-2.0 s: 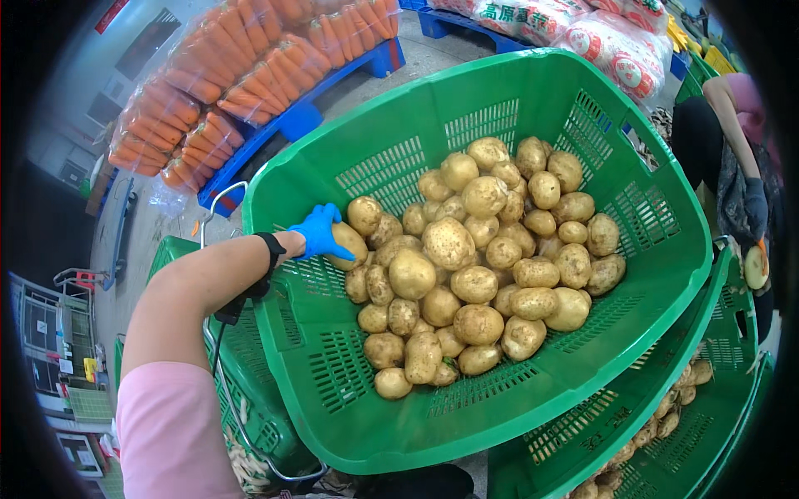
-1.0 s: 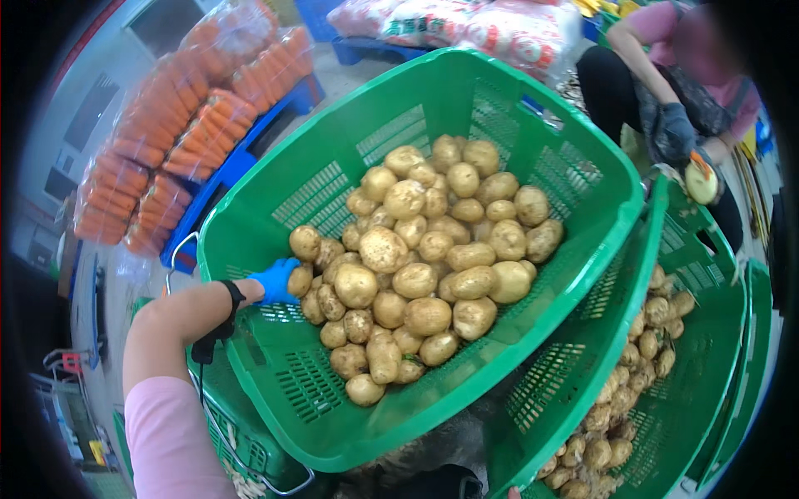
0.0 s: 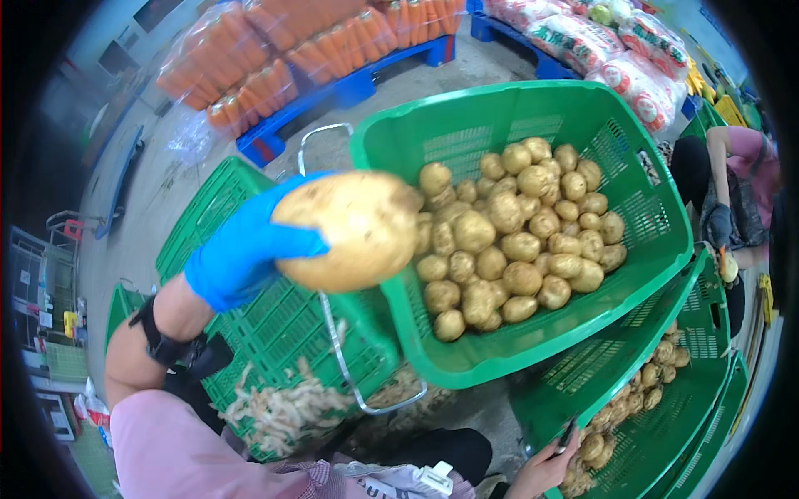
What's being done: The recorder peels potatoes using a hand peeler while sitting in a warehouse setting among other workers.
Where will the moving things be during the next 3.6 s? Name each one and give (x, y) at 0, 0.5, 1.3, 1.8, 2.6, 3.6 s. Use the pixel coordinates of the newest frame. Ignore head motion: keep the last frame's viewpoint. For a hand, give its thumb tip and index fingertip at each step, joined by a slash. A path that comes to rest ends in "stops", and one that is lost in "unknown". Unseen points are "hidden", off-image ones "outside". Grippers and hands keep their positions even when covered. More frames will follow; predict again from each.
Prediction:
large oval potato: (350, 231) (246, 437) (198, 429) (180, 437) (158, 387) (169, 362)
slim black hand peeler: (564, 439) (588, 392) hidden hidden hidden hidden
large wooden-handled peeling knife: hidden (497, 359) (456, 465) (460, 444) (352, 427) (271, 386)
left hand: (332, 239)/(353, 180) (227, 435)/(251, 407) (175, 429)/(206, 420) (163, 441)/(188, 424) (137, 394)/(164, 372) (146, 366)/(182, 351)
right hand: (561, 432)/(584, 420) (578, 400)/(594, 391) (433, 498)/(435, 495) (447, 470)/(459, 468) (342, 450)/(359, 449) (353, 486)/(362, 479)

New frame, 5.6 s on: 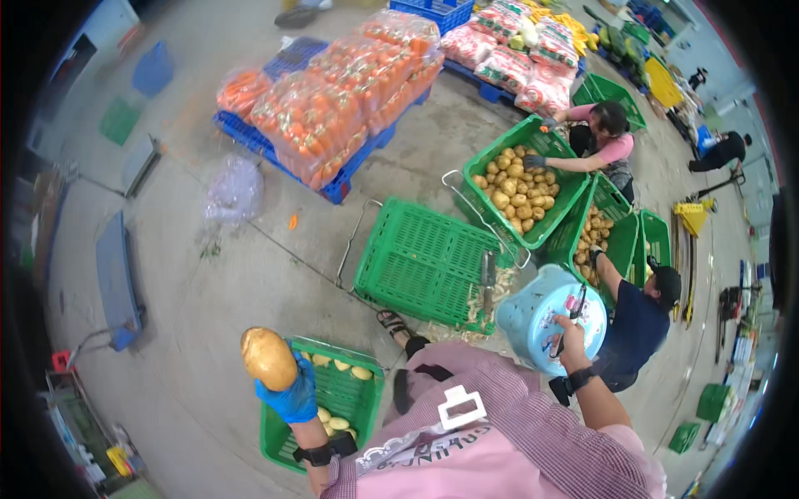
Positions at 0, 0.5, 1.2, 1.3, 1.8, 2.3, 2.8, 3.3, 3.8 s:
large oval potato: (268, 358) (210, 320) (184, 113) (202, 94) (289, 62) (367, 56) (515, 71) (546, 120) (549, 159)
slim black hand peeler: (574, 312) (543, 303) (488, 286) (477, 311) (420, 361) (431, 366) (399, 367) (310, 315) (265, 275)
light blue plastic stool: (552, 319) (522, 303) (460, 287) (448, 305) (397, 347) (420, 349) (403, 333) (354, 265) (336, 243)
left hand: (256, 374)/(267, 341) (193, 329)/(212, 304) (171, 109)/(199, 109) (188, 89)/(217, 92) (277, 53)/(301, 63) (356, 41)/(376, 61) (519, 61)/(520, 79) (553, 106)/(544, 130) (559, 150)/(548, 169)
right hand: (561, 313)/(558, 313) (535, 279)/(536, 282) (483, 272)/(476, 281) (467, 297)/(461, 303) (414, 348)/(408, 351) (430, 354)/(424, 353) (403, 353)/(395, 349) (325, 312)/(321, 305) (275, 269)/(276, 260)

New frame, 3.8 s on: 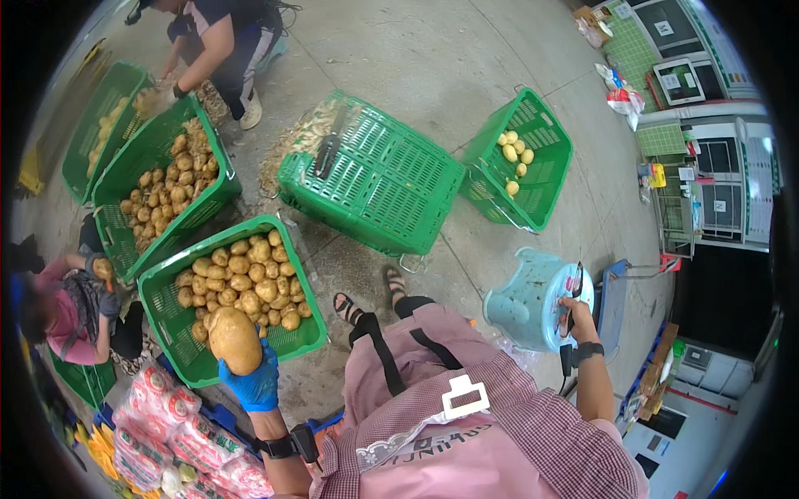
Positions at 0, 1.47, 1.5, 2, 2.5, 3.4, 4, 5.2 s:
large oval potato: (235, 341) (320, 268) (319, 270) (307, 321) (271, 327) (335, 282) (376, 249) (395, 232)
slim black hand peeler: (576, 291) hidden hidden hidden (390, 311) (404, 310) (413, 288) (406, 243)
light blue plastic stool: (539, 302) (382, 318) (382, 318) (382, 318) (382, 318) (382, 318) hidden hidden
left hand: (221, 352)/(235, 324) (308, 246)/(304, 252) (306, 248)/(304, 254) (297, 320)/(298, 313) (257, 329)/(264, 314) (319, 278)/(324, 270) (372, 265)/(368, 245) (404, 245)/(389, 220)
right hand: (567, 293)/(562, 299) (462, 354)/(456, 360) (471, 352)/(466, 359) (479, 345)/(485, 341) (398, 323)/(399, 312) (408, 313)/(407, 313) (410, 286)/(411, 283) (414, 253)/(418, 250)

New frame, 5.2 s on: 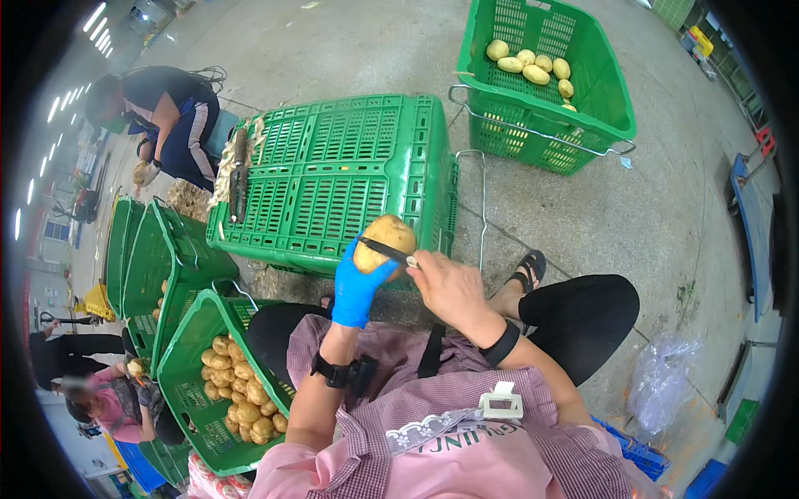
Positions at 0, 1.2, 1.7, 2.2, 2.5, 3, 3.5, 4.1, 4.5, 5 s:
large oval potato: (385, 246) (393, 242) (378, 250) (393, 262) (386, 254) (386, 252) (394, 246) (402, 250) (396, 253) (399, 243)
slim black hand peeler: (395, 254) (459, 229) (398, 246) (446, 221) (436, 221) (401, 258) (424, 235) (467, 217) (458, 219) (451, 233)
left hand: (402, 259)/(375, 231) (415, 261)/(372, 224) (405, 269)/(361, 239) (411, 271)/(371, 240) (402, 273)/(366, 240) (412, 270)/(367, 236) (419, 265)/(373, 226) (422, 271)/(382, 229) (416, 276)/(376, 232) (419, 262)/(377, 224)
right hand: (417, 266)/(425, 257) (460, 233)/(470, 234) (411, 257)/(422, 257) (458, 236)/(470, 240) (444, 230)/(458, 233) (423, 266)/(441, 264) (435, 251)/(450, 250) (472, 225)/(486, 231) (467, 235)/(480, 239) (455, 240)/(470, 243)

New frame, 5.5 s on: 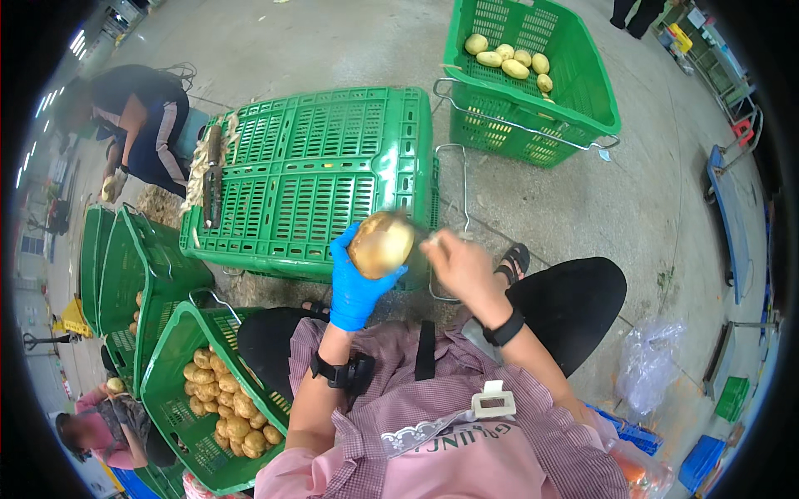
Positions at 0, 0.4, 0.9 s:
large oval potato: (381, 245) (402, 246) (430, 224)
slim black hand peeler: (417, 231) (438, 222) (500, 190)
left hand: (408, 268)/(361, 227) (418, 270)/(378, 228) (446, 240)/(408, 195)
right hand: (429, 245)/(444, 246) (450, 232)/(466, 236) (500, 196)/(506, 200)

